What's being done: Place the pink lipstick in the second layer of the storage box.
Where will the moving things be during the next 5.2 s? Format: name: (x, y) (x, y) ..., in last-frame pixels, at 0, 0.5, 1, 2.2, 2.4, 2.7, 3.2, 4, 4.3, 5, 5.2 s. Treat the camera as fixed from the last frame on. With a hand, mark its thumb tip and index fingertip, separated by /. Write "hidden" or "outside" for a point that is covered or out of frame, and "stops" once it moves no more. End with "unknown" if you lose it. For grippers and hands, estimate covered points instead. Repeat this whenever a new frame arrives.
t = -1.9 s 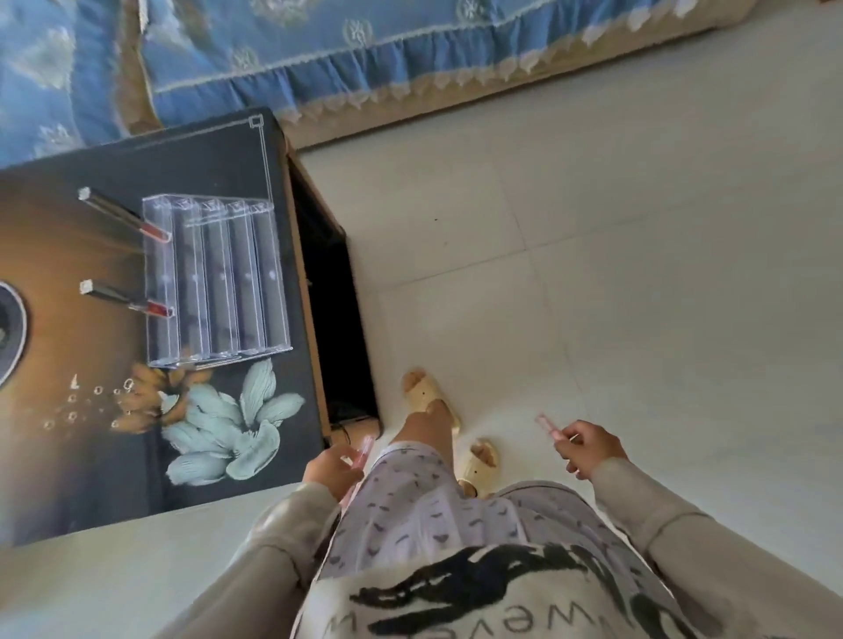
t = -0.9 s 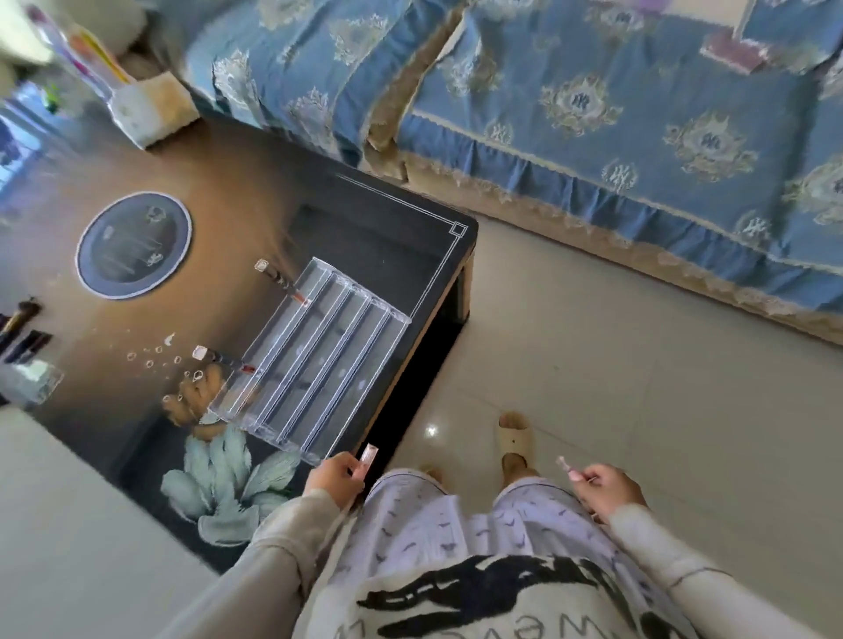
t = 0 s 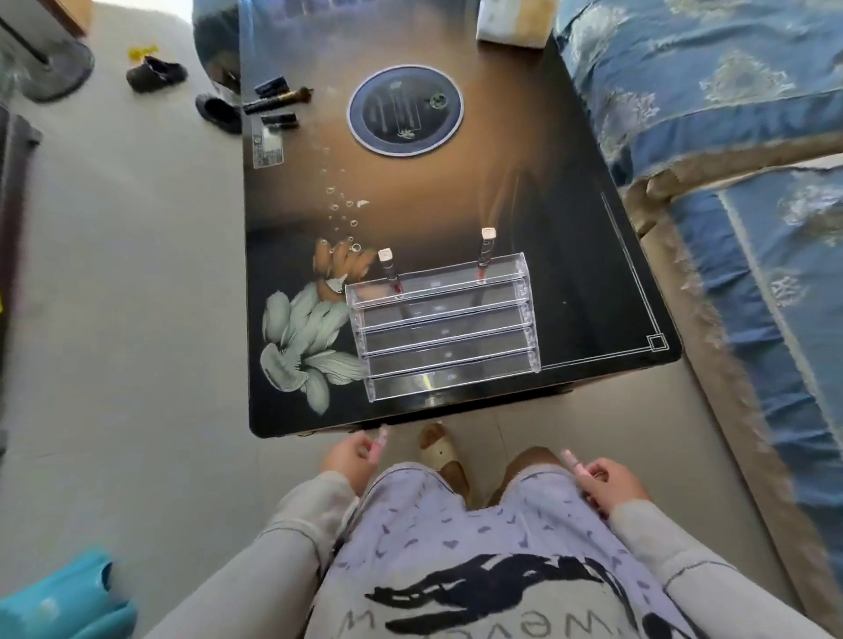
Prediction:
pink lipstick: (378, 444) (382, 321) (386, 293) (393, 300) (393, 301) (392, 301) (392, 301) (392, 301) (392, 301) hidden hidden
pink lipstick: (577, 468) (525, 327) (489, 279) (484, 285) (484, 287) (483, 287) (483, 287) (483, 287) (483, 287) hidden hidden
left hand: (386, 430)/(375, 458) (388, 328)/(386, 327) (390, 297)/(388, 299) (398, 308)/(397, 303) (398, 308)/(396, 304) (393, 316)/(392, 303) (365, 457)/(374, 458) (433, 609)/(435, 598) outside outside outside
right hand: (563, 458)/(580, 484) (515, 311)/(521, 331) (484, 276)/(485, 280) (478, 290)/(483, 289) (477, 293)/(481, 287) (482, 301)/(483, 286) (556, 435)/(551, 431) (498, 417)/(495, 424) (464, 450)/(467, 459) (340, 512)/(345, 510) (301, 524)/(308, 519)

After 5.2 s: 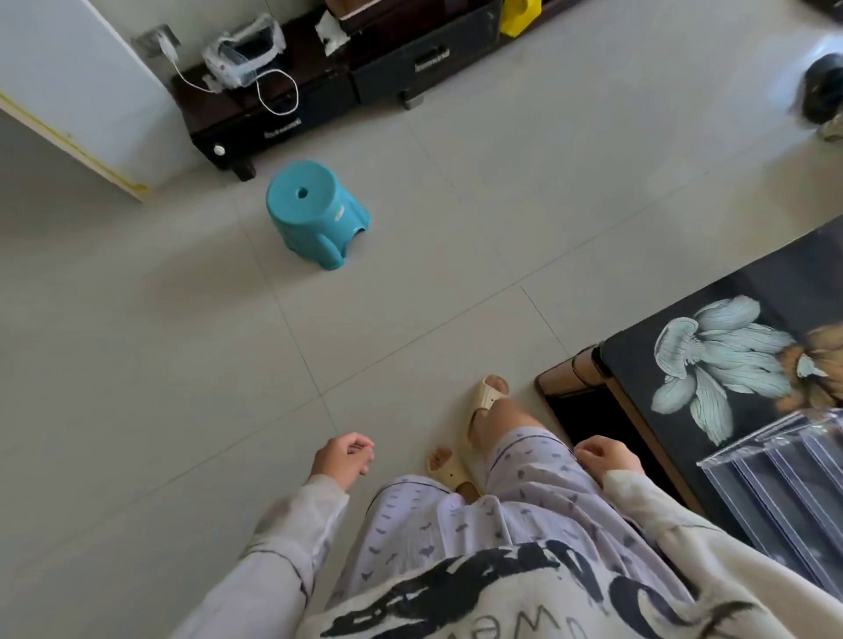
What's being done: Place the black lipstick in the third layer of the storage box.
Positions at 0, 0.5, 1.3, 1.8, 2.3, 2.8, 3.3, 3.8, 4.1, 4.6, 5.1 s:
left hand: (362, 456)/(371, 454) (388, 328)/(392, 323) (523, 67)/(531, 69) (590, 62)/(602, 52) (729, 20)/(743, 15) outside outside outside outside outside outside
right hand: (577, 455)/(574, 454) (574, 303)/(564, 304) (614, 220)/(608, 226) (728, 164)/(721, 161) (842, 123)/(836, 119) (829, 112)/(808, 118) outside outside outside outside outside

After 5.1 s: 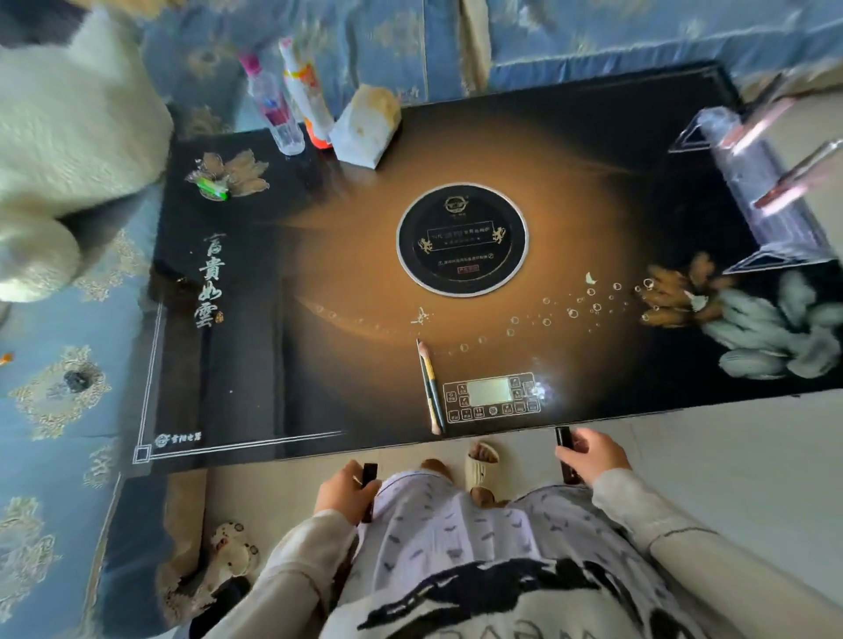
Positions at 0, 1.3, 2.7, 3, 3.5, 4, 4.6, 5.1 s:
black lipstick: (367, 480) (581, 508) outside outside outside outside outside outside
black lipstick: (565, 448) outside outside outside outside outside outside outside
left hand: (376, 481)/(366, 485) (584, 521)/(571, 494) outside outside outside outside outside outside
right hand: (554, 449)/(563, 441) outside outside outside outside outside outside outside

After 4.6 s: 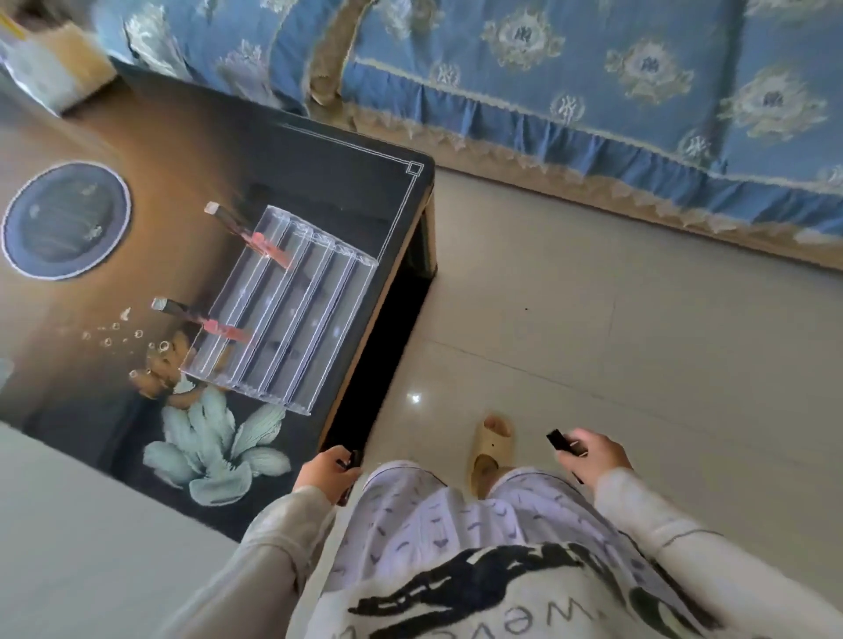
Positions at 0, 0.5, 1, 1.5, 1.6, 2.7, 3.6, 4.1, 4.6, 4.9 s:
black lipstick: (352, 462) (356, 457) (307, 418) (271, 387) (253, 373) (257, 341) stops
black lipstick: (562, 444) (516, 342) (459, 305) (366, 264) (337, 252) (297, 257) (298, 264) stops
left hand: (359, 468)/(347, 461) (363, 460)/(359, 458) (311, 418)/(307, 421) (273, 382)/(270, 390) (259, 368)/(255, 376) (264, 339)/(255, 339) (265, 356)/(246, 352) (311, 464)/(322, 459) (361, 484)/(370, 477) (477, 472)/(478, 465)
right hand: (558, 455)/(561, 446) (517, 349)/(516, 340) (460, 314)/(462, 309) (361, 270)/(361, 266) (336, 260)/(335, 255) (299, 263)/(292, 258) (315, 261)/(304, 248) (421, 284)/(421, 289) (406, 277)/(407, 283) (392, 305)/(400, 310)

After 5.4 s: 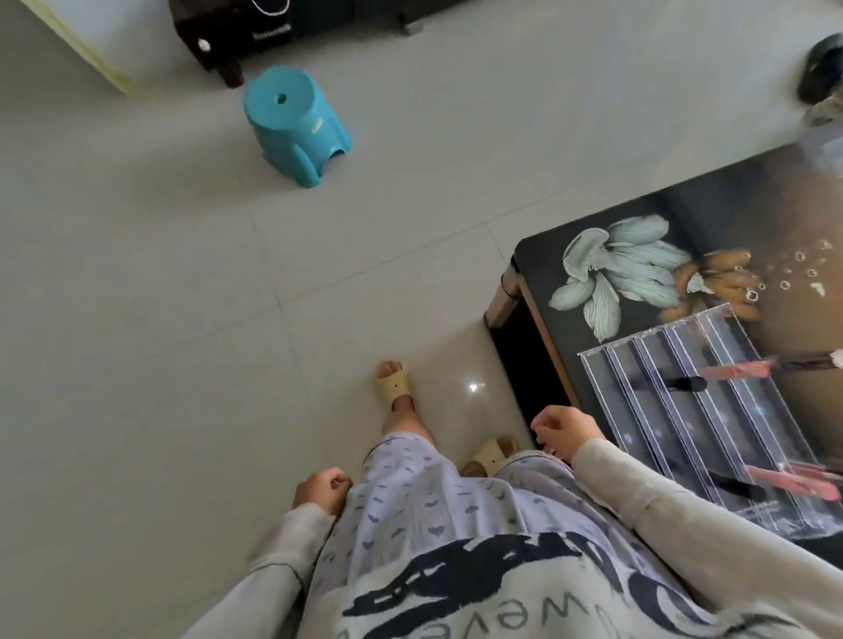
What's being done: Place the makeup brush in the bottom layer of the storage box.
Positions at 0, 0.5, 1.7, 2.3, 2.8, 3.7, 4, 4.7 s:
left hand: (346, 479)/(349, 487) (289, 309)/(290, 311) (375, 64)/(378, 64) outside outside outside outside outside
right hand: (543, 427)/(531, 429) (486, 358)/(476, 359) (507, 144)/(500, 151) (551, 117)/(545, 124) (701, 51)/(700, 43) (754, 42)/(751, 39) (795, 70)/(811, 52) outside

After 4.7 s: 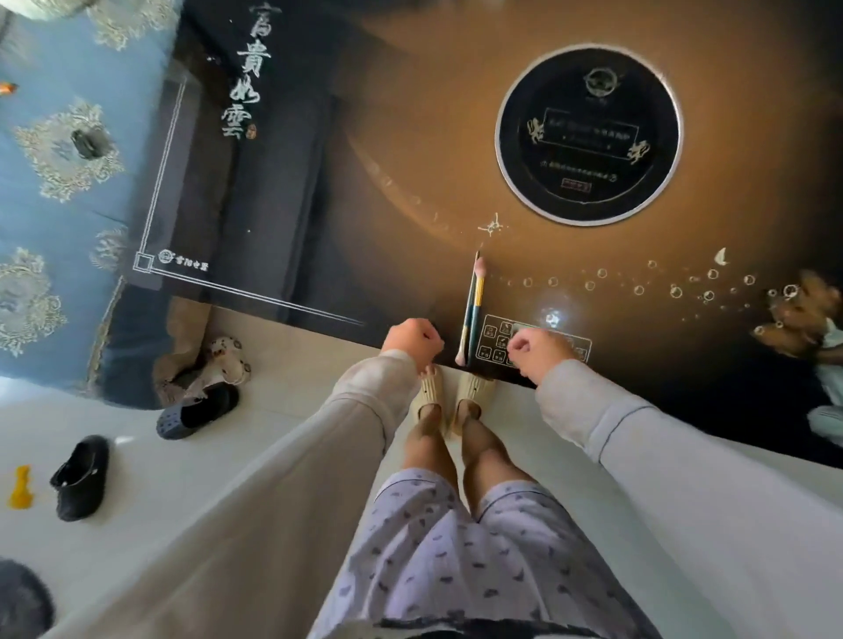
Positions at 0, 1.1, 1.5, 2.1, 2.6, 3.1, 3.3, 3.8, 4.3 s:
thin dark makeup brush: (468, 316) (435, 350) (378, 428) (420, 351) (572, 447) (664, 546) (721, 564) outside outside
green and gold makeup brush: (476, 308) (548, 397) (611, 470) (565, 588) outside outside outside outside outside
left hand: (428, 338)/(437, 344) (421, 368)/(420, 372) (362, 448)/(370, 451) (390, 360)/(387, 362) (551, 445)/(545, 435) (652, 545)/(633, 524) (712, 560)/(687, 547) outside outside
right hand: (513, 350)/(504, 356) (539, 383)/(545, 368) (602, 460)/(609, 477) (563, 568)/(562, 594) outside outside outside outside outside

